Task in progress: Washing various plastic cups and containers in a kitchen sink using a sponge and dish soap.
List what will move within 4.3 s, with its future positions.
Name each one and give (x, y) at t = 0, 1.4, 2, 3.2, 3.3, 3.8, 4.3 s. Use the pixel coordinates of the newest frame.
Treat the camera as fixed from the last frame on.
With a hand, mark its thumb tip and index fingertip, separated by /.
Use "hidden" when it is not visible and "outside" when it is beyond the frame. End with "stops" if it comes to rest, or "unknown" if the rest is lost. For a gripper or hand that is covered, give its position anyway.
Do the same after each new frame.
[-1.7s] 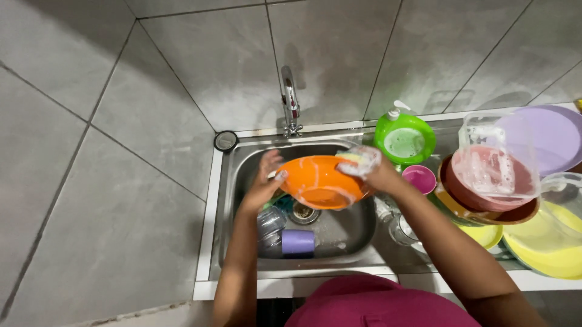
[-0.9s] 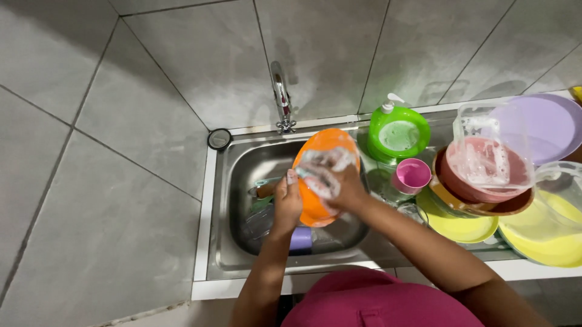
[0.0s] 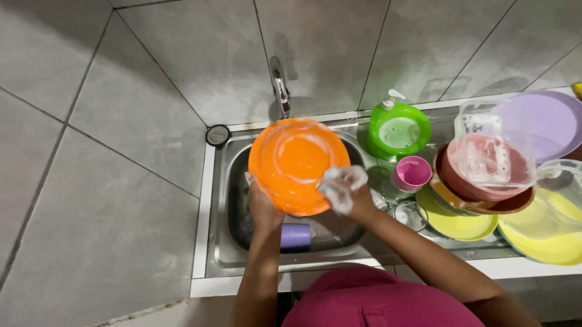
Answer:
orange plastic plate: (299, 166) (318, 195) (299, 177) (298, 174) (293, 172) (328, 188) (325, 193)
soapy yellow-green sponge: (335, 184) (338, 144) (324, 190) (315, 187) (319, 194) (367, 155) (371, 144)
left hand: (247, 174)/(268, 160) (297, 180)/(311, 186) (254, 179)/(272, 163) (286, 169)/(299, 171) (277, 168)/(288, 165) (343, 197)/(341, 195) (346, 218)/(346, 213)
right hand: (323, 196)/(329, 180) (332, 147)/(325, 133) (316, 205)/(312, 186) (316, 198)/(309, 187) (319, 207)/(308, 199) (365, 152)/(363, 146) (375, 139)/(367, 134)

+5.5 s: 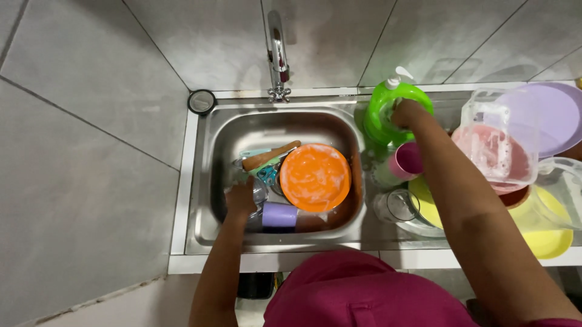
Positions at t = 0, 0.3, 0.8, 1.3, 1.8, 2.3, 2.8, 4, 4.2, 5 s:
soapy yellow-green sponge: (391, 114) (392, 98) (302, 167) (309, 165) (337, 121) (334, 147) hidden (335, 134) (333, 132) (328, 154)
clear glass mug: (254, 193) (246, 186) (279, 152) (288, 150) (317, 150) (307, 154) (322, 170) (321, 187) (322, 189) (309, 150)
left hand: (248, 203)/(249, 176) (268, 182)/(256, 154) (277, 157)/(286, 144) (266, 147)/(293, 141) (288, 149)/(296, 134) (287, 147)/(291, 137) (304, 148)/(304, 135) (298, 165)/(301, 135) (299, 162)/(305, 134) (312, 150)/(312, 149)
right hand: (397, 119)/(399, 114) (384, 108)/(389, 97) (293, 168)/(290, 153) (305, 166)/(300, 154) (333, 124)/(332, 115) (326, 154)/(330, 137) (328, 147)/(317, 147) (340, 136)/(339, 131) (335, 141)/(337, 134) (319, 157)/(322, 139)

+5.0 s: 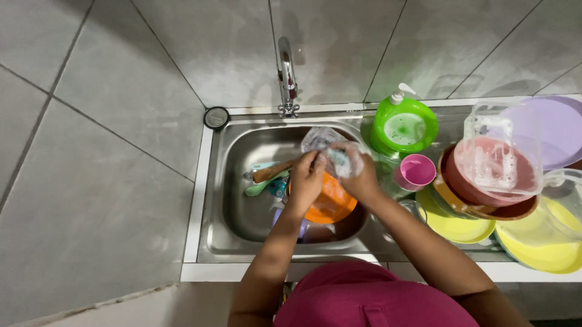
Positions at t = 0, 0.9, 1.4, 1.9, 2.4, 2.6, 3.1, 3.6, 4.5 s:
soapy yellow-green sponge: (338, 162) (354, 124) (342, 151) (341, 166) (342, 161) (343, 144) (348, 154) stops
clear glass mug: (323, 148) (330, 169) (313, 173) (316, 178) (332, 175) (327, 166) stops
left hand: (323, 159)/(323, 158) (314, 162)/(322, 172) (300, 161)/(303, 171) (303, 157)/(300, 171) (336, 172)/(330, 179) (340, 170)/(327, 171) (332, 158)/(318, 163) (324, 154)/(312, 158) (324, 148)/(313, 156)
right hand: (330, 165)/(333, 148) (348, 124)/(350, 108) (335, 166)/(337, 146) (339, 176)/(340, 159) (340, 159)/(338, 139) (337, 154)/(343, 137) (338, 166)/(346, 145) (346, 158)/(350, 152) (343, 166)/(337, 157)

